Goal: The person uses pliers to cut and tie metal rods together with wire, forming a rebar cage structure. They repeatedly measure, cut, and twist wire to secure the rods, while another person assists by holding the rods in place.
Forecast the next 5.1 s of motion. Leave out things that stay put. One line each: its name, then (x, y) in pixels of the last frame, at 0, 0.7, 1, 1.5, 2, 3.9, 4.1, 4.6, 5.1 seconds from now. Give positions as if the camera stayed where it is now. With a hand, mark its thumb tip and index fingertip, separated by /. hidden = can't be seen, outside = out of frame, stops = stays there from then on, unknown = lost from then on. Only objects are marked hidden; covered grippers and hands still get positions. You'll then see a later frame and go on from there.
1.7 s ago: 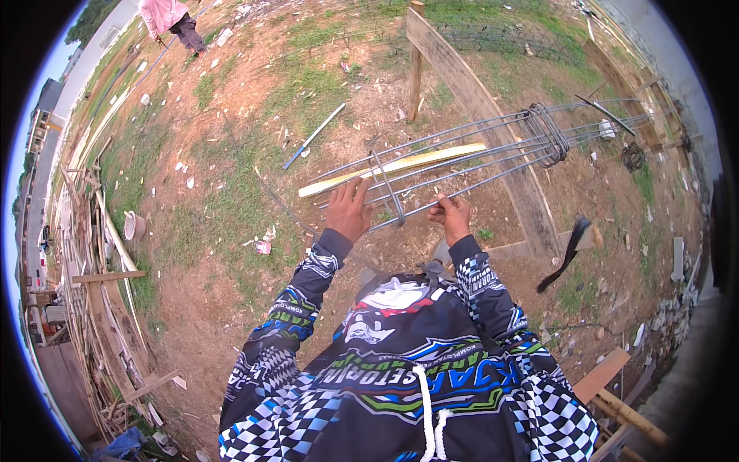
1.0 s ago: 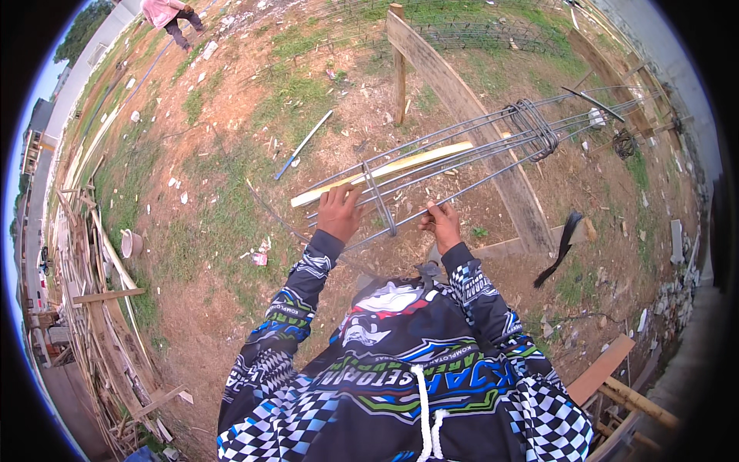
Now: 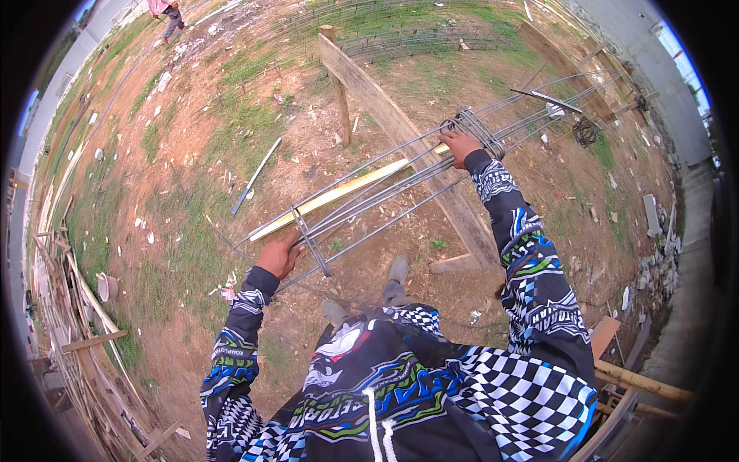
long steel rebar rods: (416, 178) (414, 174) (400, 179) (401, 176) (417, 168) (403, 162) (409, 160) (425, 153) (425, 153)
rectangular steel stirrup: (312, 241) (312, 241) (312, 241) (315, 235) (342, 219) (334, 223) (345, 224) (352, 224) (352, 224)
left hand: (302, 249)/(299, 233) (303, 244)/(294, 236) (307, 241)/(294, 234) (262, 233)/(253, 219) (293, 191)/(294, 181) (351, 240)/(346, 239) (356, 232)/(346, 224) (503, 215)/(497, 216) (495, 213)/(487, 216)
right hand: (454, 162)/(440, 137) (458, 158)/(451, 150) (370, 235)/(366, 219) (331, 267)/(342, 258) (353, 249)/(359, 246) (371, 244)/(369, 233) (401, 267)/(402, 257) (516, 248)/(534, 232) (502, 243)/(527, 233)

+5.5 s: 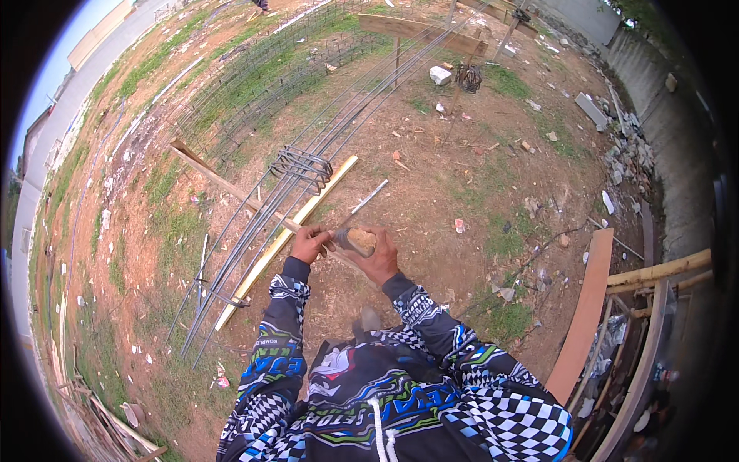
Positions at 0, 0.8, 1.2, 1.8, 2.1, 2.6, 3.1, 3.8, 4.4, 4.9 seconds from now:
thin strand of tie wire: (327, 240) (137, 238) (448, 282) (564, 220) (524, 154) (540, 101) (531, 59) outside outside (495, 17)
left hand: (331, 230)/(332, 234) (124, 235)/(136, 239) (452, 303)/(447, 298) (548, 246)/(545, 237) (523, 153)/(520, 153) (538, 97)/(536, 102) (529, 54)/(530, 59) outside outside (497, 17)/(494, 18)
right hand: (347, 250)/(366, 227) (343, 248)/(368, 225) (478, 243)/(453, 232) (574, 189)/(568, 202) (529, 154)/(525, 170) (544, 99)/(536, 104) (533, 58)/(533, 65) (528, 31)/(528, 32) (521, 15)/(518, 16) (500, 10)/(504, 8)

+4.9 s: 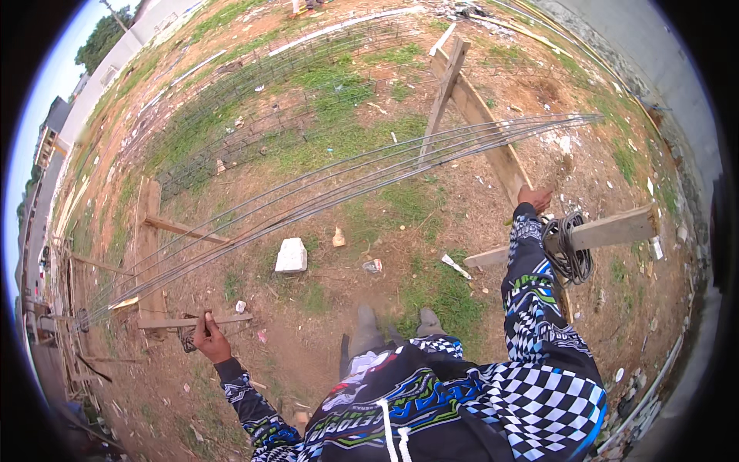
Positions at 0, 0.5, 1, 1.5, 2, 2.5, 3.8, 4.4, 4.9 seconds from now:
long steel rebar rods: (323, 202) (323, 202) (323, 202) (323, 202) (323, 202) (323, 202) (323, 202) (79, 323) (77, 324)
thin strand of tie wire: (206, 314) (282, 405) (333, 447) (244, 460) (190, 458) (157, 453) (75, 352) (81, 332) (81, 333)
pliers with yellow-green handles: (533, 199) (548, 135) (267, 287) (170, 337) (133, 356) (145, 367) (82, 347) stops
left hand: (210, 317)/(210, 312) (403, 444)/(404, 444) (330, 446)/(334, 446) (287, 461)/(289, 459) (240, 454)/(243, 452) (159, 455)/(161, 456) (71, 352)/(73, 350) (75, 315)/(76, 310) (78, 333)/(80, 332)
right hand: (528, 187)/(550, 184) (552, 128)/(568, 122) (265, 294)/(264, 290) (263, 351)/(267, 350) (131, 361)/(131, 359) (142, 369)/(144, 367) (77, 356)/(78, 353) (79, 332)/(81, 331) (81, 334)/(82, 332)

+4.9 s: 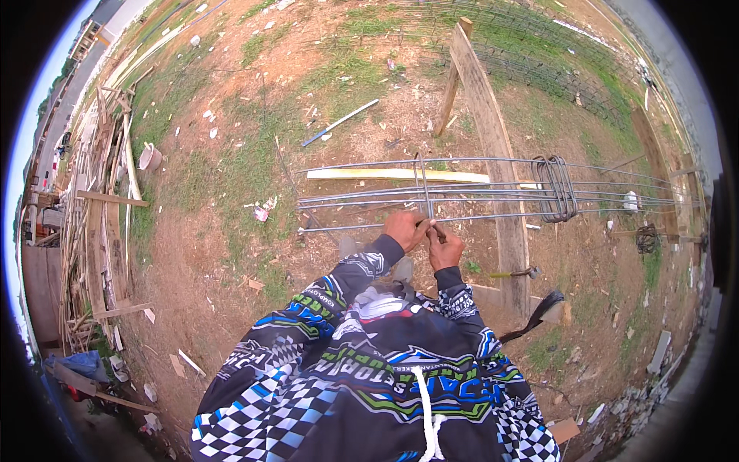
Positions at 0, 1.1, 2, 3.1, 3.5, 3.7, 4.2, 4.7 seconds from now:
long steel rebar rods: (491, 194) (497, 192) (503, 188) (504, 187) (500, 191) (500, 194) (496, 191) (497, 187)
right hand: (428, 227)/(432, 222) (421, 236)/(415, 238) (451, 217)/(456, 213) (433, 233)/(435, 226) (437, 242)/(438, 242) (424, 259)/(427, 259) (437, 236)/(441, 233) (508, 254)/(528, 262)

